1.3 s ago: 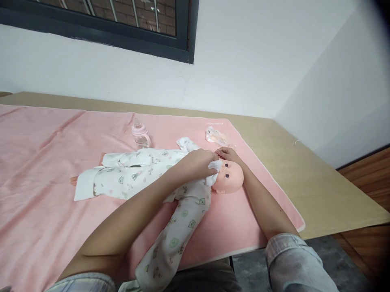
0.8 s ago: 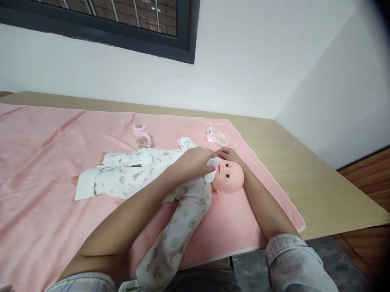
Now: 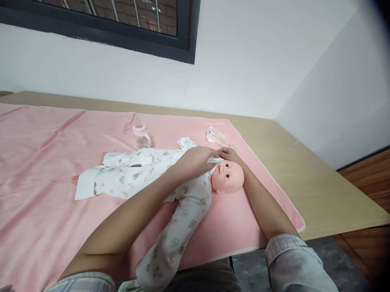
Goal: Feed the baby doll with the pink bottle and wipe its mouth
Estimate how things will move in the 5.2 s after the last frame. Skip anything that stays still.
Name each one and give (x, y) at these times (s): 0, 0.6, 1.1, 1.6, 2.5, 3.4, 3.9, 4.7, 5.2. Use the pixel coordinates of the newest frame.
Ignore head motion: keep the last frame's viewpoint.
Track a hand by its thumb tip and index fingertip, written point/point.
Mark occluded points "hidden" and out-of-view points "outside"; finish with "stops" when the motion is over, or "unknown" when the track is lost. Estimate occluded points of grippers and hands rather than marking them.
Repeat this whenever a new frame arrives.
white tissue: (214, 162) (214, 159) (218, 165) (218, 165) (209, 144) (225, 144) (218, 130) stops
left hand: (214, 164)/(216, 168) (214, 161)/(211, 165) (217, 166)/(211, 170) (216, 166)/(217, 170) (211, 148)/(210, 147) (144, 114)/(146, 112) (131, 116)/(131, 114) (145, 142)/(139, 127) (146, 141)/(141, 128)
right hand: (216, 153)/(217, 154) (216, 153)/(217, 154) (217, 153)/(217, 154) (218, 154)/(217, 154) (221, 145)/(219, 146) (228, 143)/(225, 139) (219, 135)/(219, 127) (232, 148)/(236, 140) (229, 150)/(238, 142)

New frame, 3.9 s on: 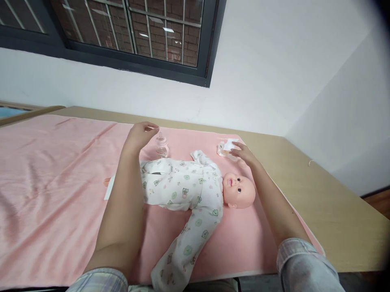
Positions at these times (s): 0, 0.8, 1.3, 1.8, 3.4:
pink baby bottle: (161, 146) (162, 146) (163, 145) (176, 135) (254, 144)
clear bottle cap: hidden (244, 162) (244, 163) (253, 157) (270, 137)
left hand: (158, 131)/(158, 128) (166, 152)/(161, 139) (165, 151)/(162, 140) (180, 138)/(173, 123) (260, 199)/(276, 196)
right hand: (231, 150)/(231, 142) (243, 163)/(247, 155) (240, 165)/(249, 157) (247, 156)/(254, 153) (253, 143)/(275, 127)

